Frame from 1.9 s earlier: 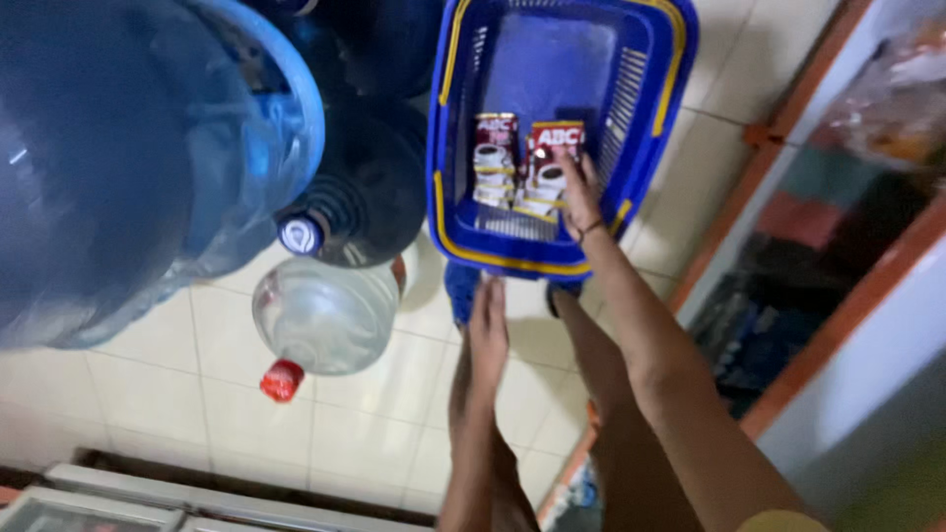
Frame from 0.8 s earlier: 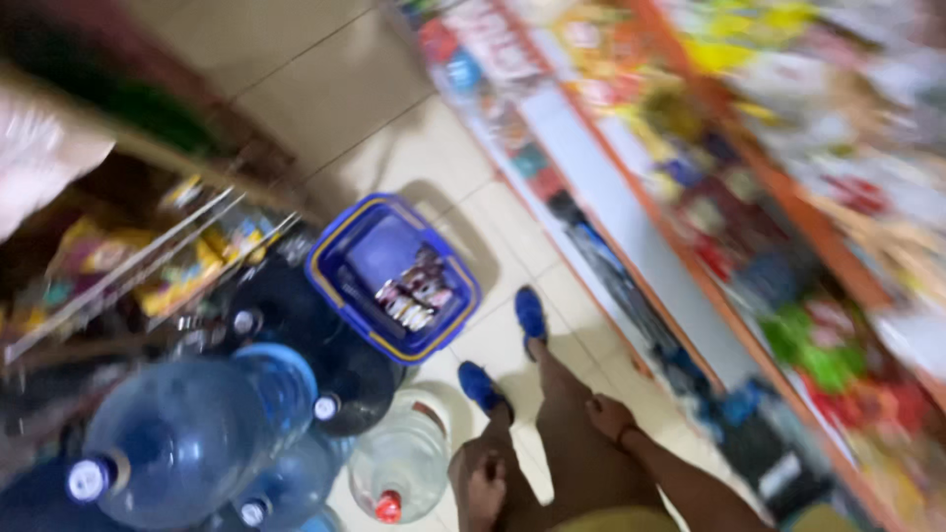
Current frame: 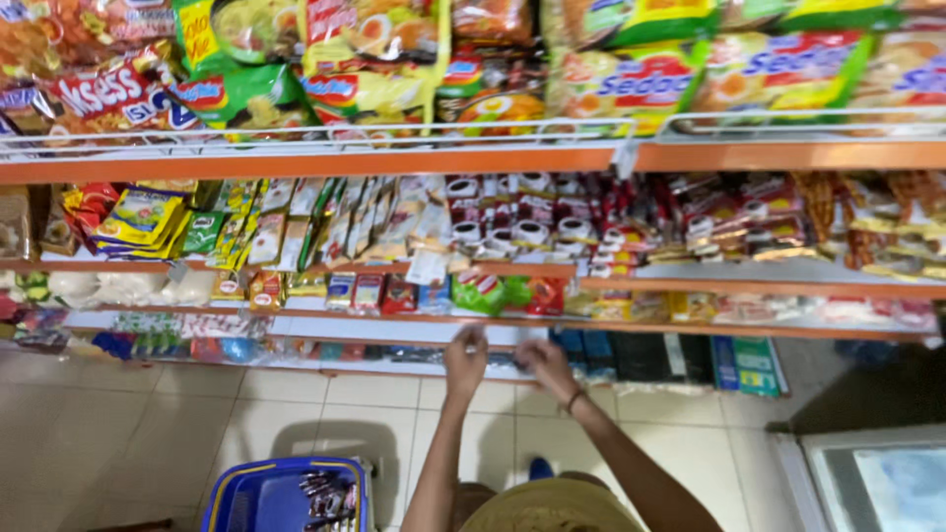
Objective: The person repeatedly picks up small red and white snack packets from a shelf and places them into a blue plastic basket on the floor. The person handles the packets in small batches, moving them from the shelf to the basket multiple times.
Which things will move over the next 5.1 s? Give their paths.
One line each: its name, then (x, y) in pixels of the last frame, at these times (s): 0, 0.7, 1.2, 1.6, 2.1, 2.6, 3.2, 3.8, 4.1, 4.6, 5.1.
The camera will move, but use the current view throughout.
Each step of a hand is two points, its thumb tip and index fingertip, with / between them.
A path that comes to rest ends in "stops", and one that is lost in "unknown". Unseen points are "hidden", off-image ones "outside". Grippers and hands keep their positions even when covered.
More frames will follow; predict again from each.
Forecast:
maroon and white ABC coffee sachet bundle: (514, 222) (507, 215) (514, 217) (504, 227) (526, 252) (525, 317) (362, 431) (310, 512) outside outside (262, 518)
left hand: (482, 335)/(483, 330) (485, 231)/(482, 228) (509, 231)/(500, 208) (481, 247)/(469, 248) (521, 209)/(521, 214) (524, 302)/(532, 304) (323, 409)/(321, 400) (266, 528)/(267, 500) outside/(232, 521) outside outside
right hand: (523, 349)/(518, 346) (534, 224)/(533, 237) (540, 225)/(536, 232) (537, 237)/(534, 242) (539, 259)/(538, 236) (539, 266)/(537, 265) (443, 416)/(430, 404) (340, 463)/(325, 435) (317, 482)/(303, 449) (347, 474)/(338, 478) (287, 454)/(267, 484)

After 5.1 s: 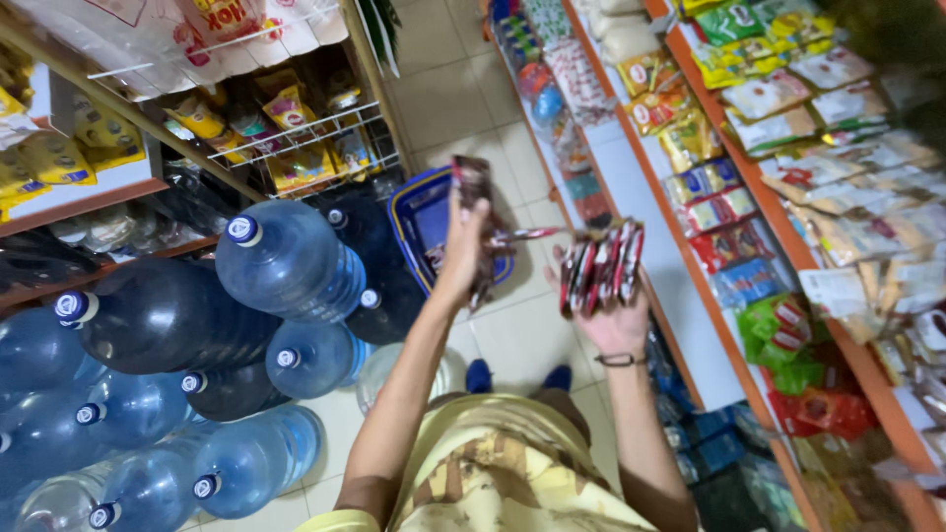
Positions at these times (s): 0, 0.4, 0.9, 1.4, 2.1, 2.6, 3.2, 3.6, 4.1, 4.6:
maroon and white ABC coffee sachet bundle: (569, 259) (566, 240) (547, 254) (555, 250) (550, 253) (537, 258) (513, 254) (495, 252) (482, 278) (489, 285)
left hand: (486, 203)/(458, 180) (538, 316)/(527, 211) (501, 277)/(496, 222) (498, 300)/(523, 255) (548, 314)/(574, 264) (547, 325)/(575, 276) (508, 316)/(534, 267) (465, 307)/(484, 263) (431, 262)/(374, 254) (458, 255)/(433, 268)
right hand: (638, 255)/(602, 250) (608, 215)/(576, 211) (590, 217)/(557, 220) (593, 214)/(562, 216) (617, 208)/(580, 208) (595, 230)/(557, 224) (549, 228)/(513, 241) (510, 236)/(475, 249) (491, 250)/(473, 250) (478, 251)/(472, 272)

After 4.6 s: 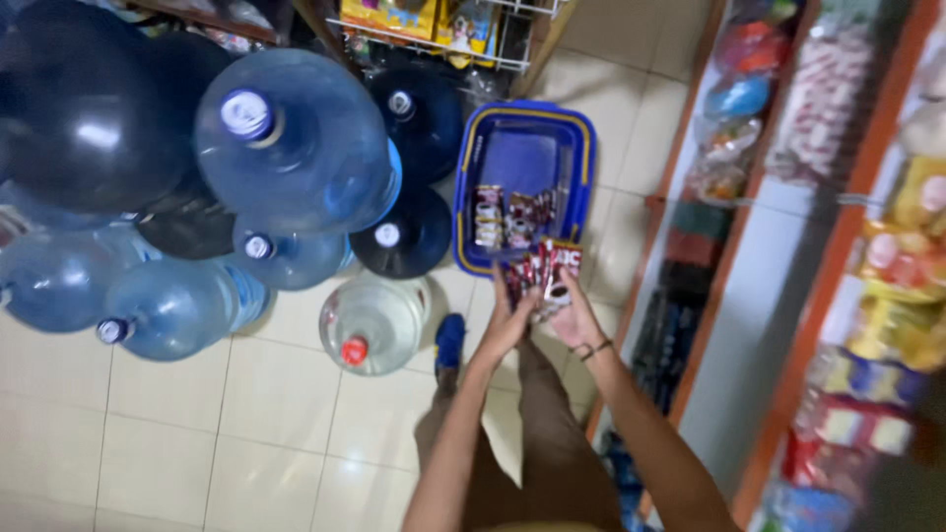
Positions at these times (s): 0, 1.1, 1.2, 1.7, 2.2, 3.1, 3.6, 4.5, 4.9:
maroon and white ABC coffee sachet bundle: (538, 275) (515, 166) stops
left hand: (543, 284)/(498, 259) (469, 385)/(460, 376) (464, 393)/(463, 380) (466, 464)/(473, 447) outside/(576, 531) outside outside outside outside
right hand: (562, 265)/(536, 276) (509, 232)/(519, 216) (525, 276)/(536, 257) (522, 480)/(526, 467) (546, 515)/(539, 522) outside outside outside outside

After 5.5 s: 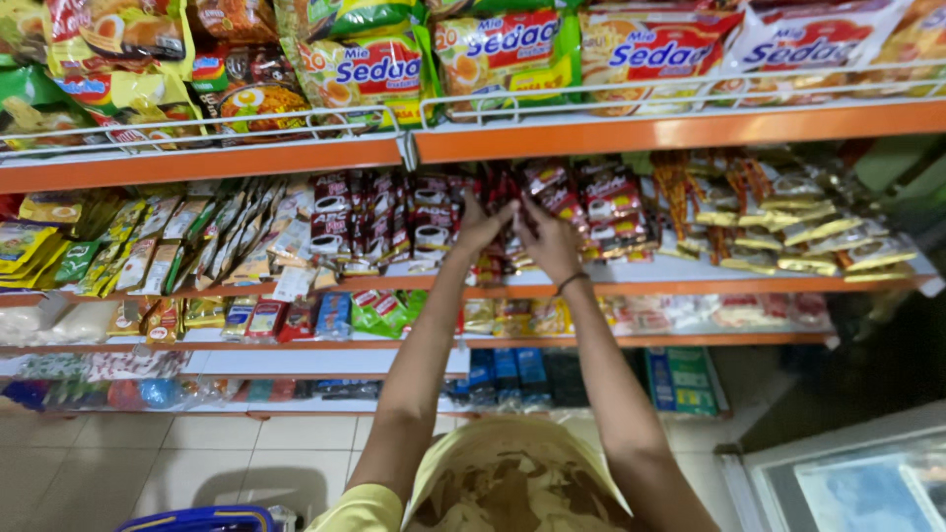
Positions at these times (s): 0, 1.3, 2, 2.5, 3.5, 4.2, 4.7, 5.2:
red and black coffee sachet bundle: (503, 199) (508, 217) (490, 322) (349, 464) outside outside outside outside
left hand: (525, 196)/(477, 178) (494, 216)/(450, 209) (463, 338)/(455, 316) (375, 458)/(382, 441) outside outside outside outside
right hand: (520, 223)/(523, 193) (554, 223)/(554, 199) (512, 298)/(516, 301) (385, 425)/(384, 390) outside outside outside outside

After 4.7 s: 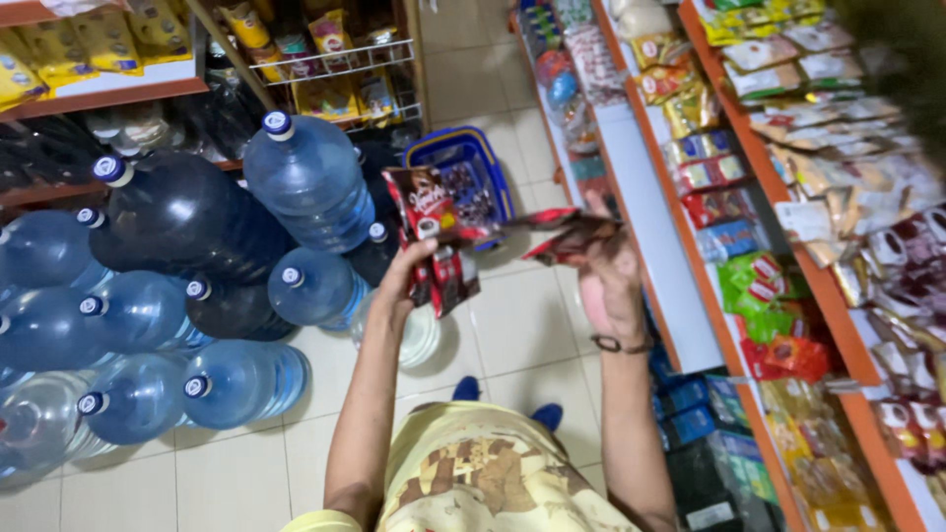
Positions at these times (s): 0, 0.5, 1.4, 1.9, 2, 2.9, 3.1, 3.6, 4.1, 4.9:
red and black coffee sachet bundle: (488, 236) (497, 236) (509, 233) (560, 233) (554, 235) (544, 229) (512, 245) (532, 251) (594, 235) (592, 249)
left hand: (440, 241)/(437, 228) (443, 209)/(454, 209) (457, 210)/(457, 199) (539, 299)/(529, 288) (537, 316)/(537, 280) (497, 259)/(491, 247) (488, 234)/(485, 223) (492, 254)/(490, 218) (518, 331)/(556, 269) (561, 175)/(525, 155)
right hand: (585, 231)/(591, 208) (609, 227)/(613, 204) (620, 228)/(586, 210) (639, 193)/(632, 166) (629, 195)/(623, 169) (652, 184)/(624, 170) (591, 241)/(583, 242) (622, 236)/(605, 232) (665, 217)/(632, 208) (650, 196)/(599, 209)

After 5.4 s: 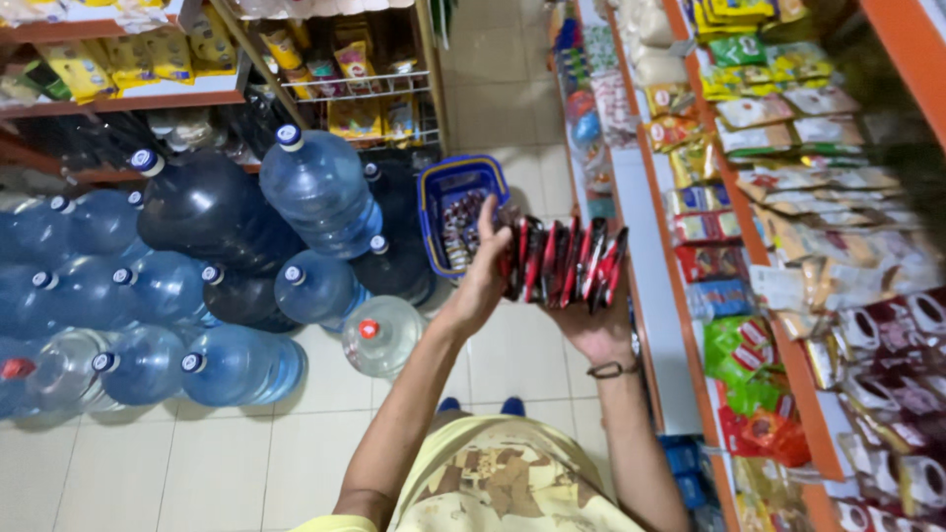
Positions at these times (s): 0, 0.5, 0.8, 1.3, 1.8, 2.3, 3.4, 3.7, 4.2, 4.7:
red and black coffee sachet bundle: (562, 263) (557, 271) (550, 238) (496, 174) (491, 143) (500, 118) (472, 151) (451, 149) (428, 175) (469, 230)
left hand: (512, 236)/(490, 195) (497, 232)/(505, 228) (469, 231)/(476, 205) (441, 176)/(443, 146) (460, 131)/(459, 107) (515, 107)/(502, 90) (489, 111)/(477, 91) (463, 124)/(453, 100) (408, 159)/(348, 123) (472, 219)/(439, 196)
right hand: (625, 239)/(579, 230) (604, 227)/(547, 226) (578, 200)/(529, 201) (531, 140)/(494, 144) (532, 114)/(503, 120) (546, 93)/(523, 102) (524, 132)/(496, 142) (500, 120)/(471, 136) (468, 138)/(449, 160) (494, 229)/(478, 252)

